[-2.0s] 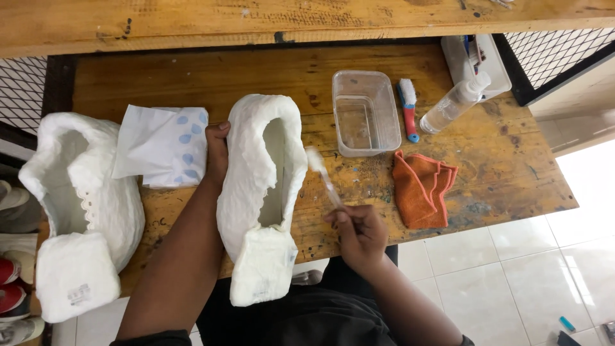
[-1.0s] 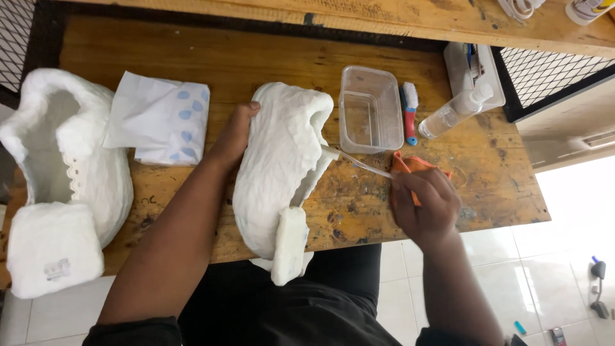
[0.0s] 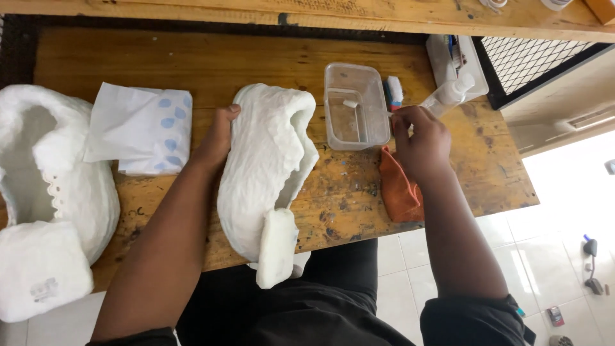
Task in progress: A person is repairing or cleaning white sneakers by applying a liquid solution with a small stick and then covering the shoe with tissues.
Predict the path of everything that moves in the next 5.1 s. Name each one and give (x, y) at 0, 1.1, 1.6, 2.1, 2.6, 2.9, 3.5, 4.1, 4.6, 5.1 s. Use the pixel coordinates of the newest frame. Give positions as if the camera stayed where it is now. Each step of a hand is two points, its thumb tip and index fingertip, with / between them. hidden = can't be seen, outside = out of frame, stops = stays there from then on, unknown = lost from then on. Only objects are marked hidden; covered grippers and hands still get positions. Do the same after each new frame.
clear toothbrush with white bristles: (377, 111) (332, 158) (337, 148) (379, 104) (367, 122) (369, 125) (359, 155) (343, 157) (339, 167) (334, 171)
right hand: (397, 121)/(397, 115) (350, 155)/(346, 162) (364, 148)/(353, 151) (407, 114)/(404, 109) (391, 126)/(390, 125) (400, 129)/(397, 127) (393, 157)/(396, 163) (367, 154)/(362, 158) (367, 154)/(355, 164) (361, 158)/(350, 168)

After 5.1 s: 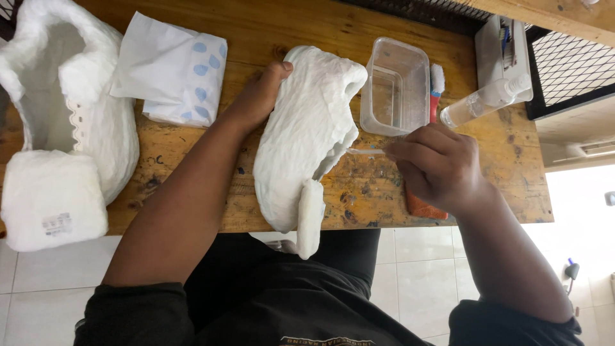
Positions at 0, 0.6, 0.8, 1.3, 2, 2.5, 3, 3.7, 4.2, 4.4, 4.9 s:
clear toothbrush with white bristles: (373, 152) (373, 146) (374, 142) (379, 133) (381, 131) (387, 134) (385, 141) (415, 95) (417, 110) (414, 127) (379, 149)
right hand: (405, 143)/(392, 151) (400, 137)/(389, 146) (396, 134)/(392, 142) (403, 129)/(396, 138) (405, 132)/(396, 137) (419, 138)/(407, 142) (416, 144)/(402, 145) (443, 100)/(440, 99) (450, 117)/(446, 113) (449, 132)/(449, 132) (404, 148)/(396, 154)

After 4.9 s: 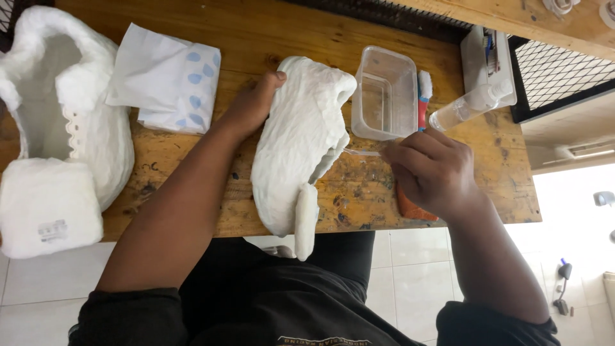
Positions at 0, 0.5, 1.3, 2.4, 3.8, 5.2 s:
clear toothbrush with white bristles: (370, 153) (358, 169) (344, 168) (352, 156) (415, 114) (395, 113)
left hand: (287, 67)/(284, 94) (286, 67)/(287, 96) (285, 69)/(286, 106) (281, 66)/(284, 100) (277, 68)/(284, 84) (264, 77)/(275, 91)
right hand: (394, 151)/(386, 156) (383, 164)/(374, 171) (363, 159)/(359, 167) (371, 148)/(364, 154) (452, 123)/(451, 121) (414, 123)/(417, 119)

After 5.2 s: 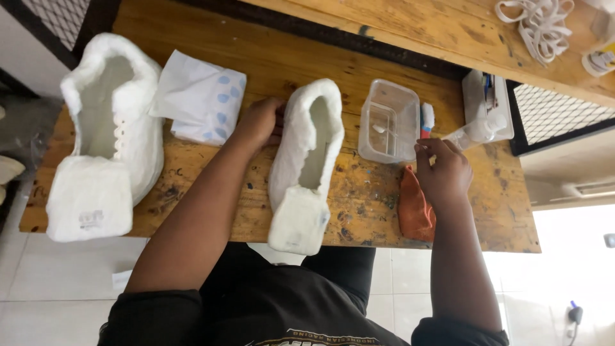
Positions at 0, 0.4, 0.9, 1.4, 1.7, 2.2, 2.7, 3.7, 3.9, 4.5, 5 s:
white tissue sheet: (184, 88) (184, 88) (184, 88) (184, 88) (184, 88) (184, 88) (184, 88) (158, 56) (170, 56) (204, 55) (203, 97)
left hand: (285, 100)/(293, 113) (272, 101)/(280, 124) (270, 98)/(277, 124) (262, 95)/(251, 129) (230, 108)/(207, 106) (252, 125)/(263, 99) (283, 155)/(287, 114) (194, 95)/(185, 63) (195, 88)/(173, 53) (193, 66)/(195, 67) (218, 58)/(229, 49)
right hand: (418, 149)/(421, 145) (419, 154)/(421, 147) (418, 157)/(426, 150) (459, 211)/(454, 205) (410, 235)/(410, 230) (395, 228)/(394, 223) (395, 226)/(393, 222) stops

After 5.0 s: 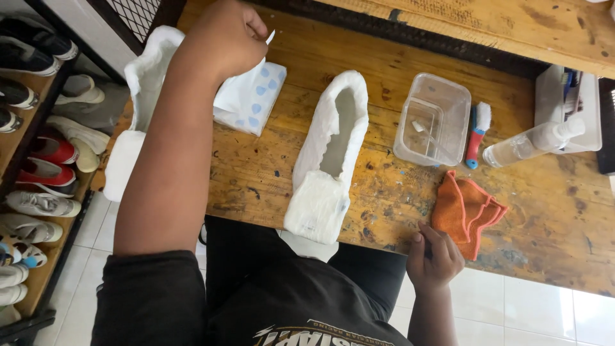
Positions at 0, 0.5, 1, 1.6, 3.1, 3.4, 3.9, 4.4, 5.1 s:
white tissue sheet: (240, 85) (239, 65) hidden (326, 337) (449, 277) (455, 294) (462, 292) (444, 278) (438, 274)
left hand: (255, 47)/(267, 38) (229, 21)/(212, 39) (351, 239)/(400, 215) (410, 283)/(440, 263) (354, 336)/(342, 321) (378, 308)/(372, 292) (397, 306)/(408, 296) (396, 288)/(408, 278) (394, 286)/(396, 286)
right hand: (421, 232)/(420, 227) (421, 234)/(422, 227) (428, 257)/(424, 266) (399, 288)/(399, 282) (482, 306)/(484, 312) (492, 332)/(495, 337) (489, 329)/(488, 331) (478, 330)/(497, 302) (455, 315)/(454, 311)

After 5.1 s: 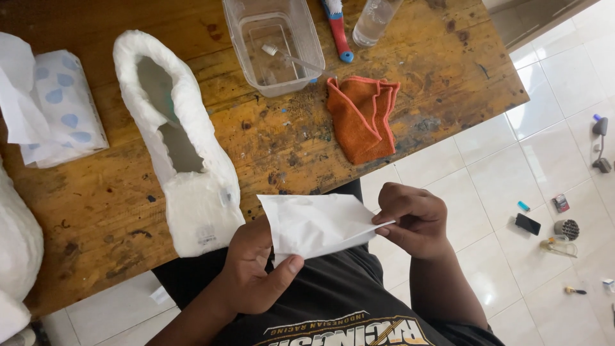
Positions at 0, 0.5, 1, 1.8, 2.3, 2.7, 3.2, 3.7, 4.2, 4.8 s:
white tissue sheet: (320, 224) (361, 231) (350, 242) (327, 230) (319, 229) (316, 228) (317, 240) (310, 239) (305, 235) (287, 228)
left hand: (296, 254)/(304, 247) (320, 285)/(307, 274) (340, 260)/(340, 240) (302, 234)/(299, 236) (285, 233)/(288, 229) (291, 234)/(295, 222) (288, 235)/(296, 228) (275, 224)/(291, 230) (282, 232)/(280, 232) (281, 250)/(282, 221)
right hand: (379, 228)/(378, 224) (413, 224)/(415, 220) (361, 231)/(364, 223) (354, 224)/(358, 183) (346, 218)/(351, 197) (340, 222)/(345, 206) (338, 233)/(336, 221) (351, 214)/(335, 225) (354, 230)/(337, 214) (315, 221)/(311, 214)

